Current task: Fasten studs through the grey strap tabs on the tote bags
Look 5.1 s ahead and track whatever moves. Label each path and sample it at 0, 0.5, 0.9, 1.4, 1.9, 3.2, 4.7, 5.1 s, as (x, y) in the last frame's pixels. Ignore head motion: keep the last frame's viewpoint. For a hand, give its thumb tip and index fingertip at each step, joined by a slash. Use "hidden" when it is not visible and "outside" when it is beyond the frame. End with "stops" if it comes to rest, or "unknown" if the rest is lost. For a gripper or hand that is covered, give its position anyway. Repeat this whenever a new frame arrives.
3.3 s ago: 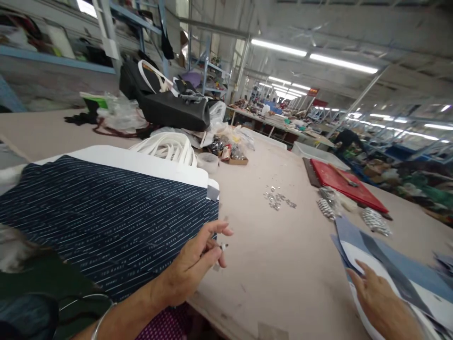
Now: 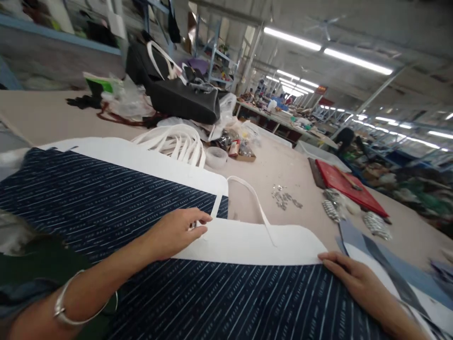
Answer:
navy and white tote panel with grey tabs: (230, 279) (238, 290) (241, 293) (240, 294) (239, 295) (240, 301) (240, 263) (245, 270)
small silver metal stud: hidden (266, 268) (258, 270) (259, 275) (258, 275) (256, 275) hidden hidden
left hand: (205, 227)/(212, 223) (242, 239)/(241, 227) (245, 237)/(242, 227) (244, 236)/(244, 232) (255, 242)/(253, 238) (257, 253)/(257, 259) unknown
right hand: (325, 264)/(321, 265) (268, 272)/(265, 272) (262, 272)/(259, 273) (263, 275)/(259, 276) (263, 276)/(260, 277) (261, 274)/(266, 283) (283, 208)/(282, 209) (274, 207)/(278, 207)

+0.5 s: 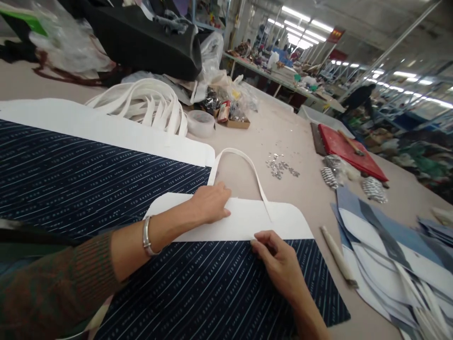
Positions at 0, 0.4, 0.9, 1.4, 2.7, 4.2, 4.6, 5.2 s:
navy and white tote panel with grey tabs: (226, 257) (229, 259) (228, 260) (227, 262) (228, 267) (230, 232) (235, 238) (234, 240)
small silver metal stud: (253, 238) (245, 241) (245, 245) (244, 245) (243, 245) hidden hidden hidden
left hand: (228, 211)/(228, 199) (231, 209)/(229, 199) (229, 208)/(230, 204) (240, 214)/(238, 210) (242, 226)/(243, 230) unknown
right hand: (254, 243)/(252, 241) (248, 242)/(245, 243) (250, 245)/(246, 246) (250, 246)/(246, 247) (248, 244)/(252, 252) (277, 177)/(275, 178) (267, 176)/(271, 176) (250, 199)/(252, 208)

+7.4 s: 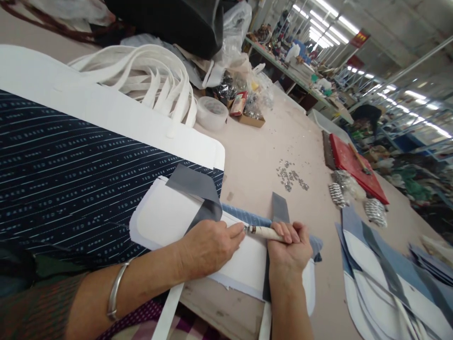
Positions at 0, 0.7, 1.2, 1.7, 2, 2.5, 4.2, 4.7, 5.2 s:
cream-handled metal-tipped hand tool: (273, 234) (268, 233) (266, 231) (238, 208) (232, 210) (251, 221) hidden hidden hidden
navy and white tote panel with grey tabs: (228, 250) (226, 253) (226, 253) (235, 241) (234, 242) (234, 244) hidden hidden hidden
left hand: (235, 245)/(244, 237) (235, 244)/(244, 236) (233, 244)/(240, 239) (230, 244)/(236, 241) (230, 245)/(233, 243) (229, 246)/(230, 247) (245, 278)/(264, 246) (203, 279)/(226, 216) (164, 231)/(188, 197)
right hand: (305, 223)/(300, 230) (317, 221)/(301, 226) (288, 223)/(273, 234) (227, 184)/(224, 201) (222, 192)/(220, 208) (282, 194)/(274, 210) unknown

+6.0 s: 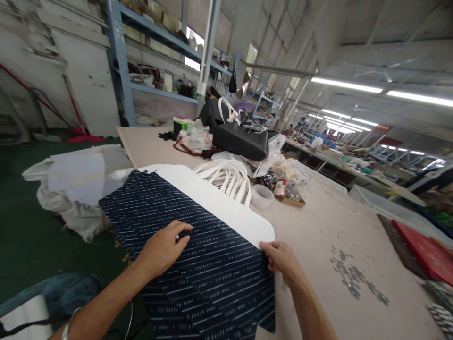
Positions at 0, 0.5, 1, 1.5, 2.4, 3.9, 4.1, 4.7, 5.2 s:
navy and white tote panel with grey tabs: (195, 231) (199, 232) (217, 259) (225, 260) outside outside outside outside outside
left hand: (188, 235)/(193, 230) (186, 237)/(192, 231) (193, 228)/(197, 224) (223, 198)/(217, 194) (290, 323)/(288, 310) outside outside outside outside
right hand: (258, 243)/(263, 251) (259, 234)/(261, 242) (303, 273)/(301, 277) (319, 309)/(313, 308) outside outside outside outside outside

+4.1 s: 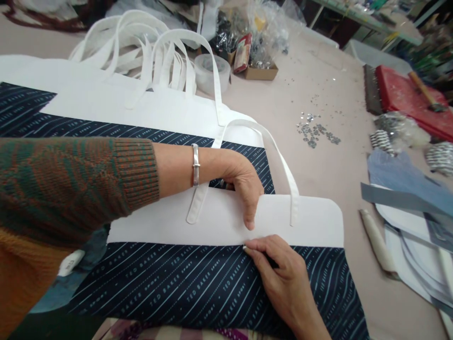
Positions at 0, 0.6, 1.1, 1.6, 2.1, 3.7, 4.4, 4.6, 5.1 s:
navy and white tote panel with grey tabs: (232, 255) (233, 254) (234, 251) (234, 250) (232, 254) (250, 197) (246, 188) (244, 189) (243, 193)
left hand: (247, 227)/(254, 219) (251, 224)/(247, 225) (249, 223)/(247, 220) (249, 222)/(245, 224) (251, 224)/(246, 223) (215, 201)/(243, 194) (240, 187)/(253, 181) (238, 188)/(253, 182) (242, 190)/(253, 181)
right hand: (252, 249)/(245, 249) (251, 248)/(250, 251) (250, 246)/(252, 256) (249, 247)/(251, 256) (248, 242)/(254, 254) (315, 150)/(303, 146) (305, 146)/(301, 148) (304, 146)/(301, 152) (260, 171)/(260, 179)

